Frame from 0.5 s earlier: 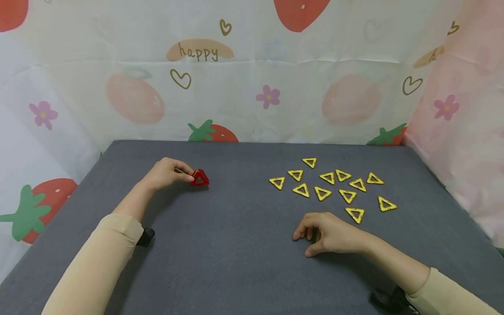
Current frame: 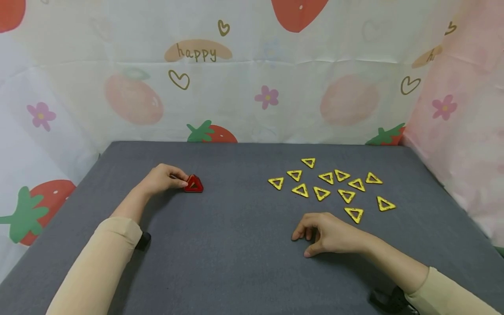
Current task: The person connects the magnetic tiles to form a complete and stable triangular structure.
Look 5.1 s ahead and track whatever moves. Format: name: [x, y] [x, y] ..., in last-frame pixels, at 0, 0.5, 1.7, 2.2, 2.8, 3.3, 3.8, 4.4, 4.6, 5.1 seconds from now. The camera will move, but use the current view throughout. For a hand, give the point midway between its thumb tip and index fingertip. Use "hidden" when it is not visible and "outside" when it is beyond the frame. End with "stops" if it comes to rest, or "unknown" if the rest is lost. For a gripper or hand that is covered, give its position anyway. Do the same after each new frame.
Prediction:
left hand: [191, 181] [190, 180] [205, 161] [234, 166] [256, 171] [268, 173] [275, 176] [277, 181] stops
right hand: [292, 242] [292, 241] [292, 241] [291, 241] [289, 238] [288, 237] [287, 234] [288, 204] [291, 192] [293, 181]

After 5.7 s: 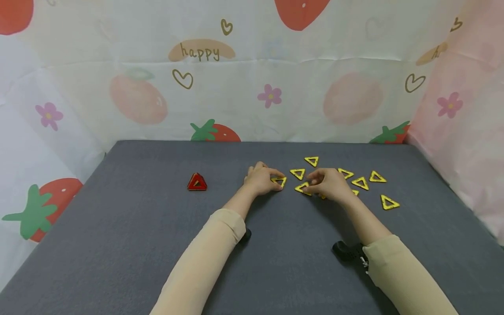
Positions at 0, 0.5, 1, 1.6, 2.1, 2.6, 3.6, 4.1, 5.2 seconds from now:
yellow and red triangular tile: [303, 189] [303, 188] [303, 188] [303, 188] [303, 188] [303, 190] [285, 217] [278, 229] [276, 231]
right hand: [299, 183] [298, 184] [298, 185] [299, 185] [298, 185] [297, 183] [278, 207] [271, 219] [271, 222]

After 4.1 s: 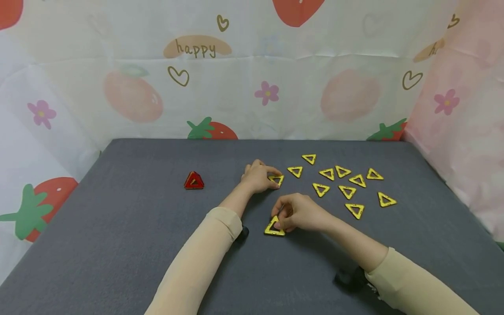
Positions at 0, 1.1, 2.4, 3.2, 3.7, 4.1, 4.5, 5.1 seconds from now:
yellow and red triangular tile: [276, 180] [275, 179] [268, 185] [262, 206] [263, 216] [266, 220] stops
left hand: [276, 178] [273, 177] [264, 180] [256, 201] [257, 211] [259, 215] [261, 221] [263, 225]

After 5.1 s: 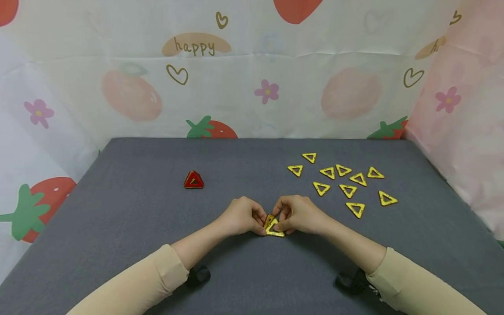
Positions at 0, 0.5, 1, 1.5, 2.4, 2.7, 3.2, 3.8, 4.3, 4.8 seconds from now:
yellow and red triangular tile: [321, 188] [321, 188] [321, 188] [321, 188] [320, 187] [320, 187] [320, 187] [318, 186] [315, 188] [300, 198]
right hand: [270, 219] [270, 218] [275, 209] [302, 183] [312, 186] [311, 187] [311, 186] [311, 186] [307, 185] [295, 195]

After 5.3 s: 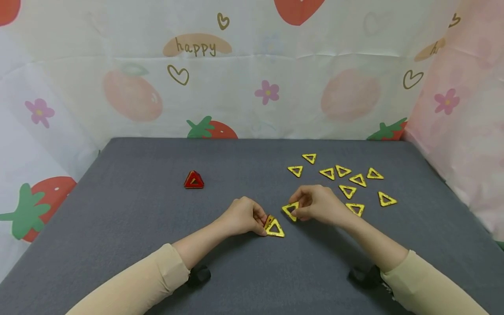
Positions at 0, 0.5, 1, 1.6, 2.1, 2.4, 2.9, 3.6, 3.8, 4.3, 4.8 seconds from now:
yellow and red triangular tile: [291, 210] [287, 218] [285, 222] [282, 223] stops
right hand: [285, 206] [282, 213] [279, 217] [275, 220] [274, 221] [272, 221] [271, 221] [274, 218] [277, 214] [296, 193] [317, 178]

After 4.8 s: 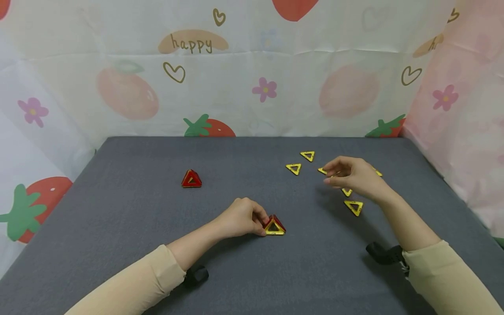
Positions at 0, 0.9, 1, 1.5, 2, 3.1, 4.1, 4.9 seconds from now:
yellow and red triangular tile: [354, 207] [353, 208] [354, 208] [354, 207] [354, 206] [340, 203] [312, 214] [284, 227]
right hand: [316, 175] [343, 198] [343, 200] [342, 205] [341, 205] [331, 201] [306, 206] [280, 220]

